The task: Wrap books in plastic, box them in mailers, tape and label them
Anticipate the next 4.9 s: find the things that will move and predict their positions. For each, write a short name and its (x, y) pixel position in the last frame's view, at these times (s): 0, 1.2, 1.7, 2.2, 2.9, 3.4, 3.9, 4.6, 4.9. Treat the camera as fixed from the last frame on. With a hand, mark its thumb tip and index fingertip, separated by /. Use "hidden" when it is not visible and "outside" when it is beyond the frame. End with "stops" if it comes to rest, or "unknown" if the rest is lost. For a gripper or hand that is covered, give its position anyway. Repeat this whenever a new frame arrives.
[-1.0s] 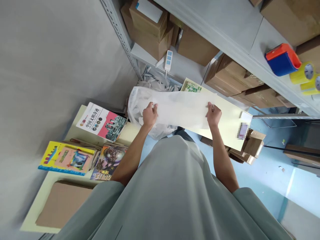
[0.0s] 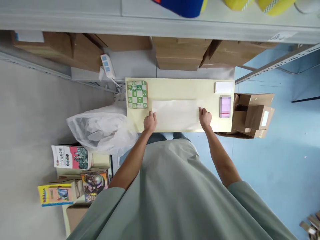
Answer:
white translucent wrapping sheet: (176, 115) (183, 110) (184, 109) (184, 109) (184, 109) (184, 109) (184, 109) (184, 108) (181, 108)
green and white checkered book: (137, 95) (137, 95) (136, 95) (143, 94) (187, 114) (193, 110) (191, 109) stops
left hand: (155, 114)/(154, 114) (174, 111)/(168, 100) (140, 101)/(130, 100) (149, 100)/(141, 97) (186, 117)/(182, 115) (187, 112)/(186, 110) (188, 110)/(184, 109) (187, 110)/(183, 108) (171, 108)/(165, 104)
right hand: (199, 108)/(200, 114) (193, 113)/(198, 105) (184, 117)/(189, 106) (174, 118)/(177, 108) (198, 112)/(197, 106) (203, 106)/(203, 101) (200, 107)/(200, 102) (204, 108)/(205, 110) (201, 106)/(200, 109)

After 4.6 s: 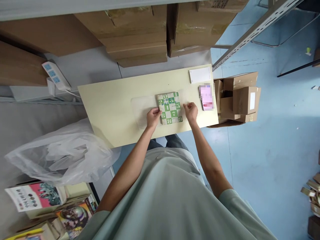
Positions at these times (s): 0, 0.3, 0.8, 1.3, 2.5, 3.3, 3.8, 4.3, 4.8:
white translucent wrapping sheet: (158, 109) (155, 110) (155, 110) (168, 101) (167, 102) (145, 113) (119, 111) (102, 106) (100, 108)
green and white checkered book: (170, 108) (169, 107) (169, 107) (169, 107) (167, 105) (146, 113) (121, 111) (103, 106) (100, 108)
left hand: (164, 110)/(160, 109) (146, 112)/(138, 108) (144, 113)/(141, 116) (176, 105)/(175, 106) (176, 109)/(173, 105) (138, 116)/(137, 111) (111, 115)/(110, 109) (92, 110)/(93, 105) (63, 160)/(63, 152)
right hand: (183, 103)/(186, 106) (179, 103)/(179, 106) (177, 105)/(176, 105) (176, 107)/(177, 105) (177, 111)/(176, 114) (154, 114)/(157, 107) (129, 114)/(131, 106) (115, 109)/(117, 100) (92, 141)/(94, 132)

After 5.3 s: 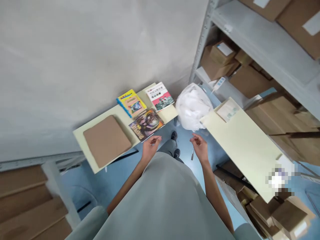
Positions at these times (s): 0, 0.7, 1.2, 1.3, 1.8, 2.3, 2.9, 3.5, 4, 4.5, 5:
brown cardboard mailer box: (106, 140) (108, 141) (101, 144) (95, 144) (107, 135) (216, 162) (259, 164) (259, 141) (258, 138) (262, 142) (272, 146)
left hand: (160, 137)/(161, 138) (118, 156)/(114, 144) (100, 159)/(105, 147) (84, 158)/(92, 146) (38, 152)/(65, 140) (207, 161)/(198, 141) (262, 155)/(247, 143) (256, 129)/(250, 119) (258, 128)/(247, 116) (262, 130)/(251, 121) (272, 137)/(263, 134)
right hand: (192, 138)/(191, 134) (138, 157)/(143, 152) (119, 163)/(126, 157) (119, 162)/(125, 156) (142, 162)/(150, 147) (244, 201)/(236, 189) (279, 190)/(273, 184) (272, 157)/(267, 162) (279, 155)/(277, 156) (292, 157)/(283, 157) (292, 155)/(284, 149)

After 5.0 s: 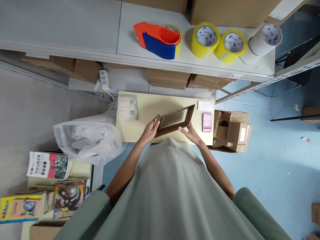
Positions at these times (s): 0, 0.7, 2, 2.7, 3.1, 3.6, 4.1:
brown cardboard mailer box: (173, 121) (171, 121) (171, 122) (166, 122) (165, 124) (163, 125) (163, 126)
left hand: (160, 120)/(161, 115) (159, 125)/(162, 119) (162, 131)/(159, 113) (152, 123)/(150, 113) (144, 124)/(148, 115) (143, 122)/(148, 115) (147, 122)/(152, 117)
right hand: (178, 127)/(183, 114) (181, 120)/(181, 111) (184, 125)/(190, 110) (183, 121)/(183, 117) (182, 118)/(184, 121) (170, 120)/(174, 124) (169, 120)/(173, 123)

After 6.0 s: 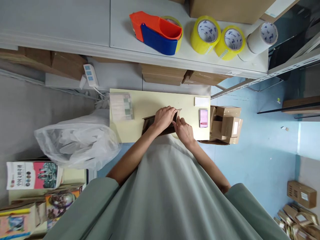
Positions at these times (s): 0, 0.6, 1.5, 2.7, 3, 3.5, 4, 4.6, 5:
brown cardboard mailer box: (161, 124) (153, 130) (169, 125) stops
left hand: (176, 110)/(176, 112) (110, 130)/(117, 131) (159, 125)/(154, 118) (159, 139)/(156, 113) (158, 138)/(158, 114) (158, 129)/(159, 122) (159, 126)/(159, 125) (158, 126)/(156, 121) (157, 126)/(156, 122)
right hand: (175, 121)/(177, 118) (176, 116)/(175, 115) (180, 123)/(182, 114) (180, 138)/(185, 113) (180, 136)/(184, 114) (180, 130)/(180, 123) (182, 126)/(181, 126) stops

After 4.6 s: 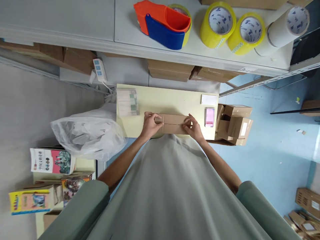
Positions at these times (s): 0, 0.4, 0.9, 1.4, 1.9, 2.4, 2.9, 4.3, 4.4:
brown cardboard mailer box: (173, 124) (171, 124) (172, 124) (174, 120) (174, 120) (173, 119) (173, 119) (166, 117) (169, 117)
orange and blue tape dispenser: (163, 25) (163, 25) (163, 25) (163, 25) (163, 25) (163, 25) (160, 35) (149, 126) (155, 128)
left hand: (162, 123)/(160, 118) (161, 123)/(160, 120) (160, 123)/(159, 120) (160, 118)/(161, 115) (161, 118)/(160, 116) (141, 76)/(146, 68) (99, 70)/(94, 46) (127, 120)/(141, 114) (132, 118)/(143, 113)
right hand: (184, 125)/(185, 123) (184, 125)/(185, 123) (187, 126)/(187, 123) (189, 122)/(190, 119) (186, 122)/(189, 118) (170, 59)/(176, 50) (151, 49)/(169, 33) (138, 131)/(158, 126) (146, 130)/(166, 129)

